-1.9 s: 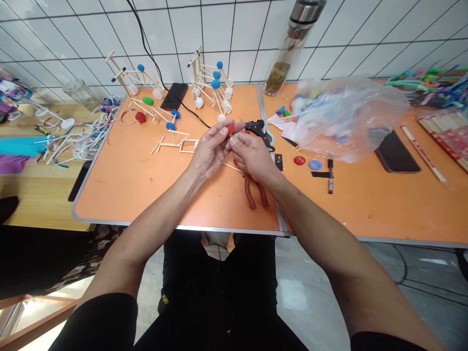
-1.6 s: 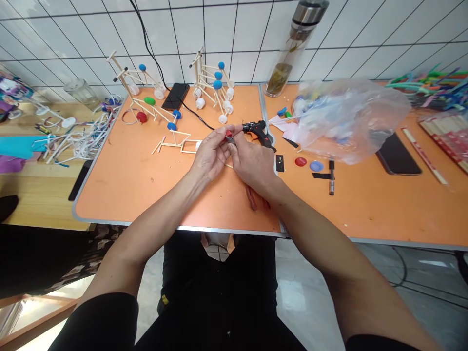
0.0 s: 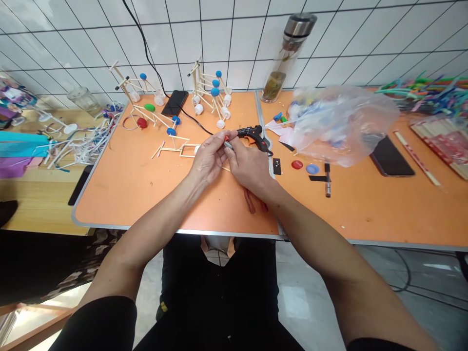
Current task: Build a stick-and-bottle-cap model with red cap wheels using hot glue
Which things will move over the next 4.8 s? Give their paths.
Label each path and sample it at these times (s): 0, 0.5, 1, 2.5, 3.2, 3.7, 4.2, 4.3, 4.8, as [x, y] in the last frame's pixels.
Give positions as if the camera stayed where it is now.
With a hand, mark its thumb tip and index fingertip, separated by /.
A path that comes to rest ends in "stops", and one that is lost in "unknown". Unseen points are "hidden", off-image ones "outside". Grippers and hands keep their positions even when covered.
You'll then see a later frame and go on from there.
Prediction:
purple-handled piercing tool: [230, 146] [233, 149] [237, 152] [236, 151] [236, 149] [238, 151] hidden hidden hidden
left hand: [224, 132]/[228, 132] [229, 128]/[232, 130] [229, 128]/[233, 126] [232, 132]/[235, 133] [231, 135]/[231, 135] [235, 130]/[236, 132] [236, 133]/[230, 143] [235, 133]/[228, 145] [235, 132]/[234, 134]
right hand: [228, 150]/[228, 146] [226, 141]/[226, 156] [228, 141]/[230, 156] [225, 148]/[226, 155] [229, 148]/[229, 153] [229, 139]/[231, 155] [233, 147]/[234, 148] [235, 149]/[233, 150] [228, 143]/[230, 155]

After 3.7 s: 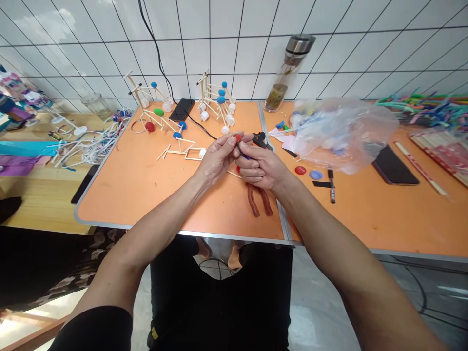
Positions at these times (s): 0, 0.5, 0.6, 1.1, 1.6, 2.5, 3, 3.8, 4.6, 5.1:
red bottle cap: [238, 138] [238, 139] [238, 139] [239, 140] [238, 141] [235, 138] [228, 139] [228, 138] [233, 138] [237, 136]
purple-handled piercing tool: [244, 153] hidden hidden hidden hidden hidden [233, 148] [232, 146] [238, 149] [241, 148]
left hand: [241, 132]/[242, 135] [242, 136]/[236, 146] [241, 136]/[233, 148] [242, 135]/[240, 137] [243, 136]/[239, 141] [233, 137]/[238, 136] [223, 132]/[233, 133] [225, 126]/[233, 137] [232, 129]/[236, 130] [237, 130]/[237, 135]
right hand: [235, 142]/[236, 157] [238, 150]/[239, 152] [240, 152]/[238, 154] [234, 145]/[236, 157] [234, 146]/[234, 158] [227, 146]/[233, 156] [233, 154]/[233, 146] [234, 151]/[234, 146] [234, 141]/[235, 154] [233, 143]/[233, 156]

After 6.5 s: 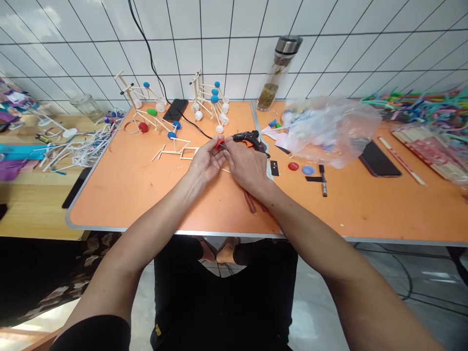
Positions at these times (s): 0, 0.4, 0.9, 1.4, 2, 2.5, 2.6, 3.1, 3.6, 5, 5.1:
left hand: [217, 136]/[222, 138] [224, 136]/[227, 135] [224, 137]/[226, 136] [225, 135]/[227, 135] [224, 131]/[228, 126] [224, 135]/[227, 126] [224, 132]/[227, 123] [225, 135]/[229, 129] [223, 135]/[229, 129] [225, 136]/[228, 132] [226, 137]/[227, 135]
right hand: [227, 152]/[227, 147] [225, 147]/[225, 156] [231, 153]/[228, 152] [226, 149]/[223, 154] [226, 146]/[226, 155] [227, 150]/[226, 154] [225, 144]/[227, 156] [229, 149]/[226, 151] [226, 147]/[225, 154] [228, 145]/[223, 153] [229, 150]/[226, 147]

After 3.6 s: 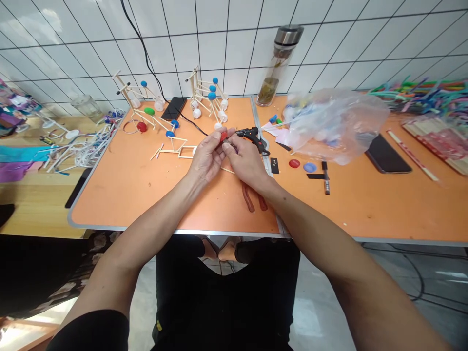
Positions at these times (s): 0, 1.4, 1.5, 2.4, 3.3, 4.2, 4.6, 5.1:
red bottle cap: [223, 137] [225, 138] [225, 141] [210, 134] [206, 132] [222, 140] stops
purple-handled piercing tool: hidden hidden hidden [239, 150] [255, 158] hidden hidden hidden
short wooden stick: [228, 170] [228, 170] [228, 170] [228, 170] [212, 166] [225, 144] stops
left hand: [220, 132]/[226, 126] [223, 133]/[226, 130] [224, 135]/[225, 133] [201, 119]/[215, 128] [198, 120]/[210, 126] [216, 125]/[223, 138] stops
right hand: [223, 145]/[223, 152] [225, 143]/[220, 151] [226, 148]/[224, 145] [243, 147]/[243, 144] [222, 165]/[222, 165] [230, 146]/[226, 147] stops

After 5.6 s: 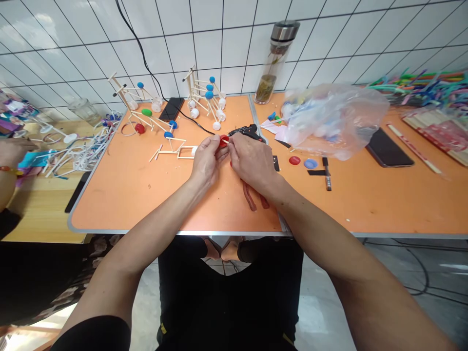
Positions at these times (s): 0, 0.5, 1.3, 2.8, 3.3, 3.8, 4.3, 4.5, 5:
left hand: [221, 129]/[221, 140] [227, 136]/[230, 135] [226, 137]/[228, 137] [225, 124]/[229, 133] [225, 128]/[229, 132] [227, 130]/[230, 135] [228, 126]/[229, 136] [222, 120]/[225, 134] [218, 118]/[227, 133]
right hand: [230, 145]/[231, 149] [231, 140]/[231, 149] [227, 139]/[232, 149] [227, 138]/[229, 149] [226, 139]/[232, 153] [225, 141]/[235, 153] [227, 136]/[234, 150] [233, 127]/[235, 142] [226, 138]/[233, 148]

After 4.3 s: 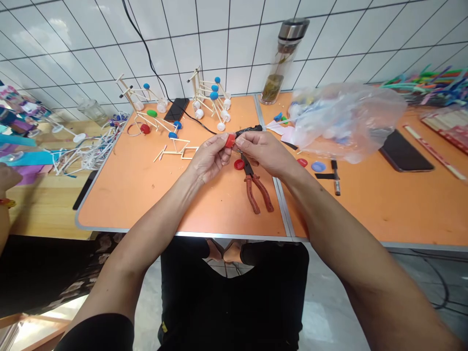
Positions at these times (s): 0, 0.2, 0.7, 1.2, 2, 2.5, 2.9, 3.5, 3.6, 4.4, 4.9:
red bottle cap: [230, 141] [225, 139] [228, 139] [229, 141] [225, 136] [221, 135] [227, 135] [224, 137] [224, 138] [226, 135] [228, 151]
left hand: [233, 128]/[233, 138] [226, 122]/[229, 136] [222, 119]/[232, 134] [231, 133]/[234, 135] [224, 130]/[230, 133] [218, 129]/[226, 130] [221, 130]/[231, 129] [222, 131]/[230, 132] [223, 131]/[230, 132] [217, 119]/[231, 130] [233, 139]/[228, 144]
right hand: [231, 138]/[238, 152] [237, 129]/[239, 144] [230, 140]/[237, 150] [233, 141]/[237, 154] [243, 124]/[240, 145] [230, 139]/[240, 146] [233, 137]/[241, 145] [234, 140]/[235, 151] [232, 140]/[234, 152] [232, 139]/[239, 151] [234, 143]/[239, 144]

